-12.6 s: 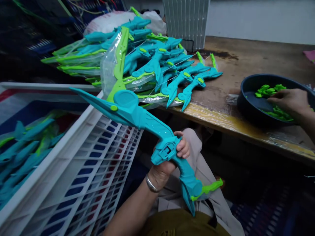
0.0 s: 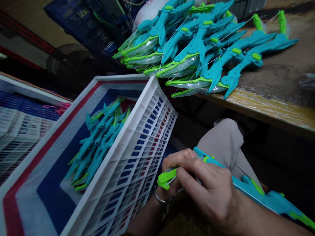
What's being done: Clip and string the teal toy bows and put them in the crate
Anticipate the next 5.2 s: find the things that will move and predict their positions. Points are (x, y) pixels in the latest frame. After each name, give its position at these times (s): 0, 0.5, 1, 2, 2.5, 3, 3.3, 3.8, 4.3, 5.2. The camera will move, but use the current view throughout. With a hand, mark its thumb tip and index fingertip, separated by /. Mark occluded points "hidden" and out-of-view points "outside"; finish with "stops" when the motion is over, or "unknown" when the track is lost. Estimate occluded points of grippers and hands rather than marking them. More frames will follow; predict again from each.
teal toy bow with green limbs: (249, 189) (246, 186) (238, 170) (233, 170) (238, 168) (242, 168) (248, 171) (248, 171) (245, 167) (241, 159)
white bowstring: (249, 195) (256, 199) (245, 149) (252, 156) (251, 154) (248, 153) (251, 159) (249, 162) (247, 158) (243, 147)
right hand: (184, 180)/(179, 184) (179, 179)/(173, 181) (184, 152)/(175, 146) (197, 141)/(194, 147) (194, 154)/(189, 161) (187, 152)/(179, 154) (180, 147)/(183, 151) (179, 143)/(186, 154) (177, 142)/(185, 152) (187, 138)/(182, 144)

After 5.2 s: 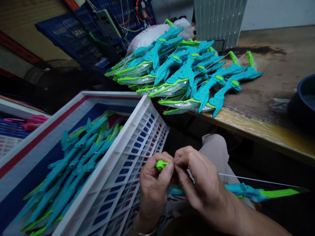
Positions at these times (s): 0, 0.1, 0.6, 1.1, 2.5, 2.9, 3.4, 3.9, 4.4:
teal toy bow with green limbs: (233, 190) (235, 190) (237, 189) (233, 186) (233, 184) (234, 183) (236, 186) (234, 185) (242, 184)
white bowstring: (233, 176) (234, 176) (235, 173) (231, 169) (229, 164) (229, 163) (232, 165) (227, 162) (235, 165)
left hand: (172, 161)/(172, 169) (174, 161)/(173, 169) (175, 157)/(176, 167) (176, 154)/(175, 164) (178, 153)/(177, 163) (179, 152)/(178, 162) (180, 157)/(179, 164) (180, 155)/(179, 164) (180, 158)/(181, 165)
right hand: (180, 167)/(176, 176) (180, 165)/(176, 171) (182, 160)/(182, 167) (181, 166)/(174, 161) (183, 163)/(179, 165) (185, 161)/(179, 162) (185, 155)/(184, 163) (187, 163)/(180, 164) (187, 161)/(184, 172)

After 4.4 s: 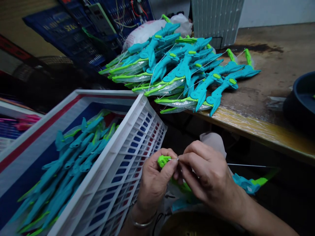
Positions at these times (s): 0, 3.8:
left hand: (176, 158)/(176, 165) (208, 56)/(216, 60)
right hand: (182, 161)/(180, 172) (292, 109)/(296, 107)

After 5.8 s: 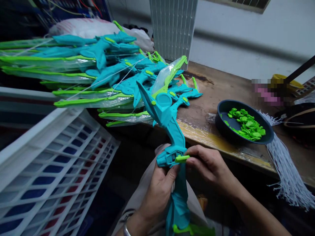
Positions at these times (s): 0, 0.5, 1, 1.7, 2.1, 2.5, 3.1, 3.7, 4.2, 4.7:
teal toy bow with green limbs: (175, 155) (175, 158) (183, 165) (187, 168) (188, 164) (187, 158) (177, 139) (186, 142) (197, 150) (197, 152)
green plastic clip: (182, 158) (176, 162) (183, 170) (186, 172) (187, 168) (192, 160) hidden hidden hidden hidden
green plastic clip: hidden hidden hidden hidden hidden hidden hidden (218, 117) (201, 153) (201, 155)
left hand: (177, 165)/(172, 149) (176, 168)/(174, 149) (184, 172)/(186, 159) (188, 174)/(189, 162) (190, 168)/(190, 163) (174, 155)/(182, 151) (181, 141)/(177, 136) (189, 146)/(183, 138) (204, 157)/(196, 145) (204, 158)/(196, 147)
right hand: (185, 160)/(183, 161) (181, 162)/(182, 164) (188, 170)/(182, 155) (193, 173)/(190, 158) (193, 165)/(195, 160) (198, 158)/(190, 153) (224, 116)/(228, 114) (222, 119)/(220, 118) (215, 165)/(204, 156) (213, 168)/(202, 160)

